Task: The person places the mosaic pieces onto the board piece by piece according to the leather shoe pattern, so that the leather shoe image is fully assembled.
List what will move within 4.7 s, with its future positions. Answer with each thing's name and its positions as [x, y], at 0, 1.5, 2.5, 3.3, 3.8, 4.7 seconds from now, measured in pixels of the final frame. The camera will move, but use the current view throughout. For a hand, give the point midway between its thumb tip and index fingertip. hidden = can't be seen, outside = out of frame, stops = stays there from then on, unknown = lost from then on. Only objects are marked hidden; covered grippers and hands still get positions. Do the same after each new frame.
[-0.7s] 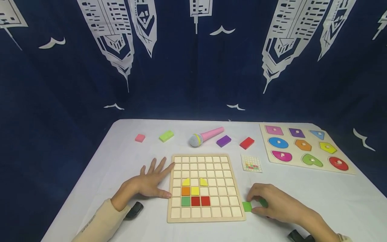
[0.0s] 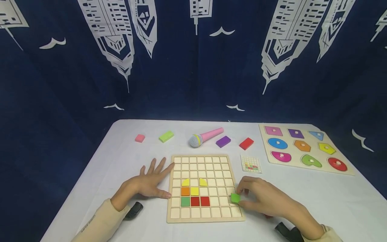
light green square tile: [235, 198] [214, 201] stops
green square tile: hidden [274, 205] [274, 205] [247, 200] [225, 201] [224, 201]
right hand: [242, 201] [223, 208] [278, 211] [250, 202] [229, 203] [260, 198]

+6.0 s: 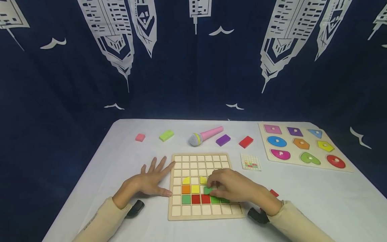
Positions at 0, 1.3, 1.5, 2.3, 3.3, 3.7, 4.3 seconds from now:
red square tile: [267, 210] [267, 210] [267, 210] [232, 193] [213, 189] stops
right hand: [213, 191] [259, 207] [266, 212] [236, 196] [232, 193] [270, 198] unknown

